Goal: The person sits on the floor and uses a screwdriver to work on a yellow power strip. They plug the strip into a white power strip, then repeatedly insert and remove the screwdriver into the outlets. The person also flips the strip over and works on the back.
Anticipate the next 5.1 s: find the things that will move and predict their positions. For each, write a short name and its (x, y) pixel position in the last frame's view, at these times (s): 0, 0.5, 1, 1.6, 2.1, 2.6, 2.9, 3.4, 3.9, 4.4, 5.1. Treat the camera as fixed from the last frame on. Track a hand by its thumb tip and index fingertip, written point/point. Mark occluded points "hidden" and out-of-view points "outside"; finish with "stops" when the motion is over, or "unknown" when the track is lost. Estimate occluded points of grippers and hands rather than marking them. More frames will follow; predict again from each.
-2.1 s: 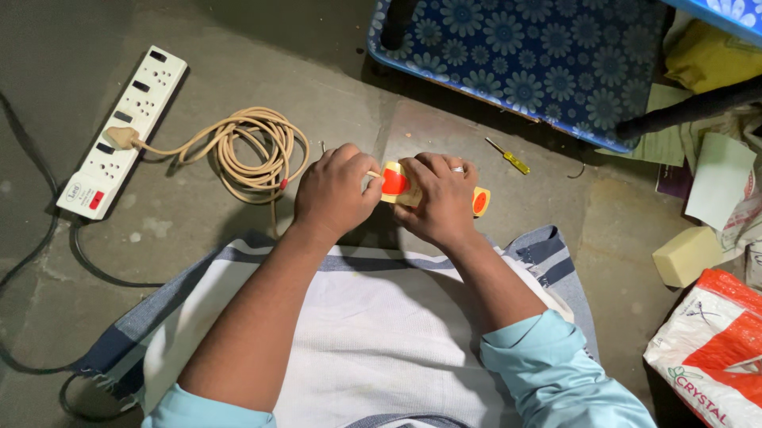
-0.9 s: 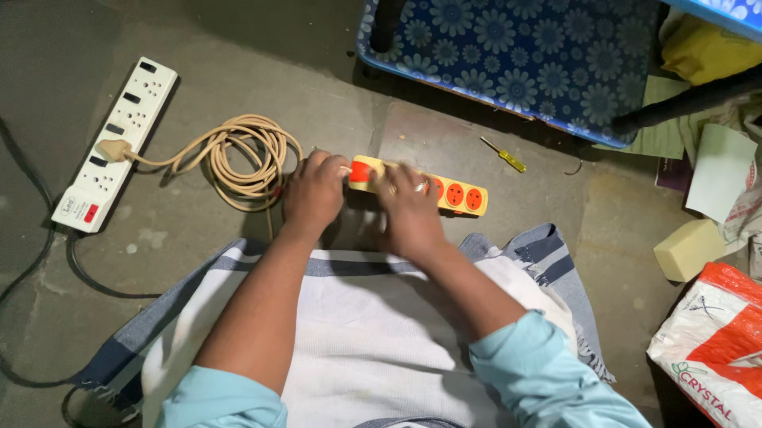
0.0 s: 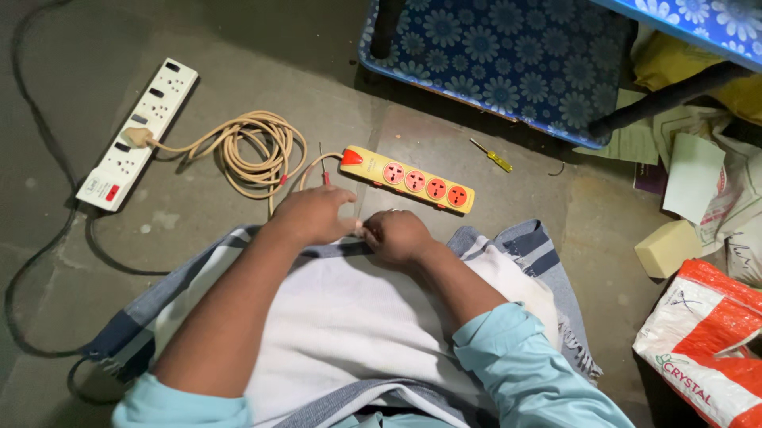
yellow tester screwdriver: (492, 155) (492, 155) (492, 155) (492, 155) (492, 155) (488, 163) (488, 162) (492, 148) (486, 151) (485, 190) (475, 188)
left hand: (357, 229)/(350, 197) (321, 251)/(315, 226) (325, 248)/(320, 221) (331, 237)/(326, 212) stops
right hand: (365, 236)/(373, 237) (361, 251)/(358, 225) (431, 209)/(428, 197) (516, 159)/(518, 153) (505, 166)/(510, 166) (499, 179)/(501, 178) (493, 181)/(502, 177) (494, 163)/(490, 166) (496, 170)/(488, 170) (496, 194)/(504, 189) (477, 193)/(486, 183)

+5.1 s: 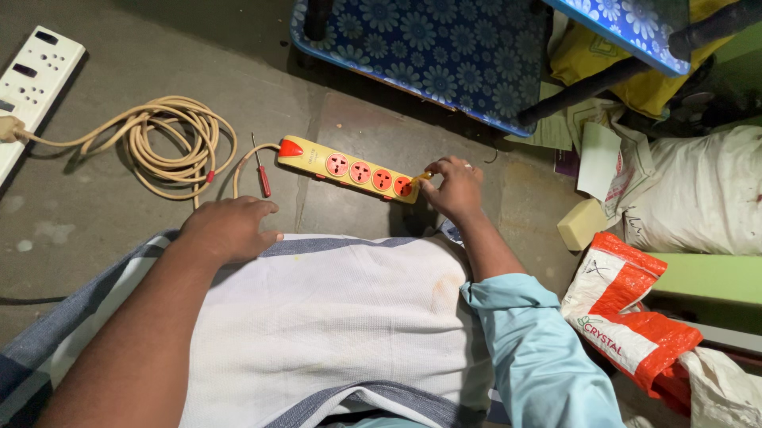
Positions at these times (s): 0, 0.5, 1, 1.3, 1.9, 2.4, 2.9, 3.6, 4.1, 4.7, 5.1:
yellow tester screwdriver: (419, 178) (416, 176) (416, 174) (417, 172) (414, 172) (422, 172) (418, 168) (414, 169) (409, 170) (414, 164) (400, 168)
right hand: (421, 183)/(429, 173) (413, 182)/(421, 172) (412, 179)/(419, 172) (413, 177)/(423, 171) (407, 177)/(420, 170) (419, 167)/(428, 165) (412, 168)/(422, 161) (411, 171)/(420, 165) (407, 176)/(413, 169) (408, 169)/(419, 164) (397, 173)/(406, 166)

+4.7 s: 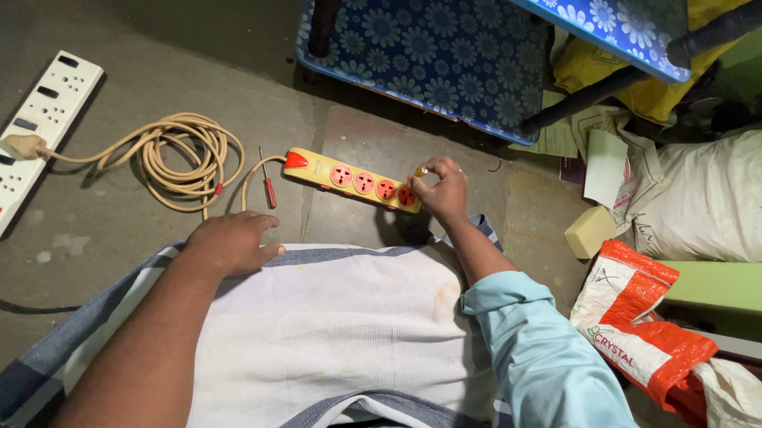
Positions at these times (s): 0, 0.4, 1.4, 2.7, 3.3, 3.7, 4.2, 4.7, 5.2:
yellow tester screwdriver: (417, 175) (403, 179) (402, 172) (384, 172) (374, 173) stops
right hand: (412, 179)/(422, 174) (400, 183)/(409, 177) (400, 176)/(409, 171) (386, 177)/(392, 170) (372, 177)/(381, 171) stops

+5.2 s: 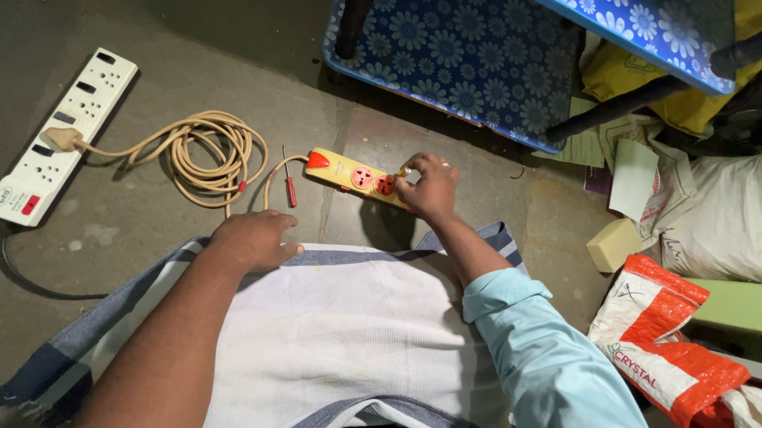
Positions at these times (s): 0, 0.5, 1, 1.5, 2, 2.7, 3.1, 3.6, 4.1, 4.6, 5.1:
yellow tester screwdriver: (399, 175) (393, 175) (385, 172) (385, 160) (379, 161) (380, 162) (425, 148) (435, 159) (434, 161) (436, 153) (436, 153)
right hand: (397, 180)/(406, 173) (390, 181)/(399, 174) (385, 178)/(394, 170) (380, 165)/(392, 159) (371, 165)/(386, 157) (374, 167)/(388, 160) (425, 140)/(434, 142) (454, 139)/(456, 152) (458, 150)/(455, 160) (461, 146)/(460, 131) (348, 256)/(354, 236)

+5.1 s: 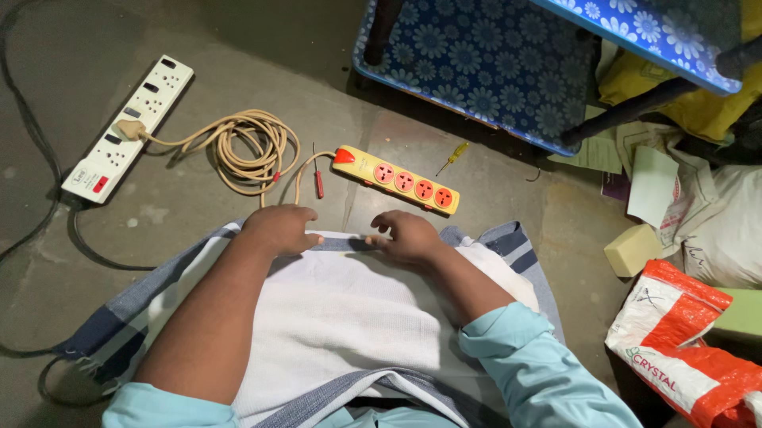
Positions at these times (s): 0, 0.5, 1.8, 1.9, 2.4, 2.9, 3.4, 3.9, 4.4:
red-handled screwdriver: (318, 172) (318, 172) (427, 152) (420, 147) (423, 137) stops
left hand: (318, 241)/(311, 217) (305, 211)/(295, 201) (320, 219)/(305, 208) (320, 222)/(305, 210) (323, 224)/(313, 208) (320, 236)/(314, 217) (320, 207)/(313, 187) (175, 173)/(138, 140) (181, 140)/(129, 106)
right hand: (370, 243)/(376, 227) (360, 240)/(353, 219) (432, 159)/(437, 150) (431, 152)/(437, 143) (459, 146)/(459, 166) (402, 234)/(396, 230) (394, 227)/(396, 212) (307, 228)/(302, 213) (282, 241)/(278, 228)

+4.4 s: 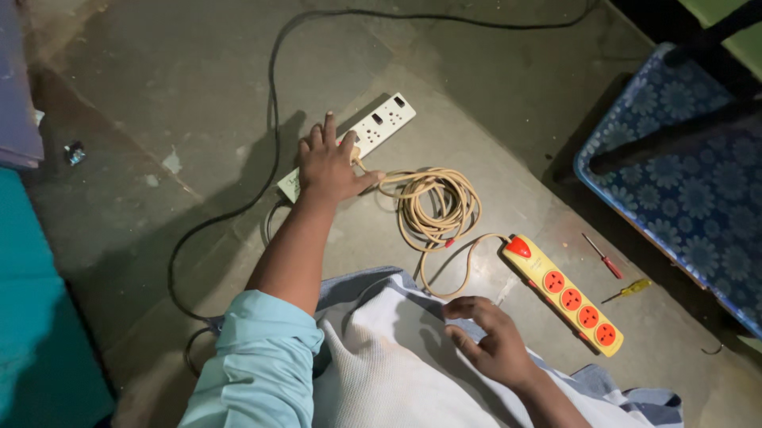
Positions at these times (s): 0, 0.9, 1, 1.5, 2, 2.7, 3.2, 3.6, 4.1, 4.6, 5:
white power strip: (348, 149) (348, 149) (348, 149) (348, 149) (347, 150) (363, 169) (371, 173) (380, 176) (383, 177) (383, 177) (363, 164)
beige plug with cord: (354, 152) (354, 152) (354, 152) (354, 152) (354, 152) (368, 178) (372, 183) (377, 187) stops
left hand: (380, 177)/(350, 130) (365, 192)/(347, 156) (394, 204)/(380, 175) (441, 270)/(426, 245) (342, 195)/(309, 145) (343, 206)/(329, 177) (355, 216)/(337, 180) (354, 223)/(342, 183) (356, 221)/(344, 185) (356, 213)/(355, 179) (356, 193)/(336, 167)
right hand: (449, 331)/(451, 315) (512, 339)/(515, 312) (535, 356)/(536, 320) (580, 346)/(589, 327) (468, 298)/(466, 279) (362, 188)/(377, 172) (364, 192)/(379, 180) (368, 198)/(385, 185) (372, 197)/(389, 186) stops

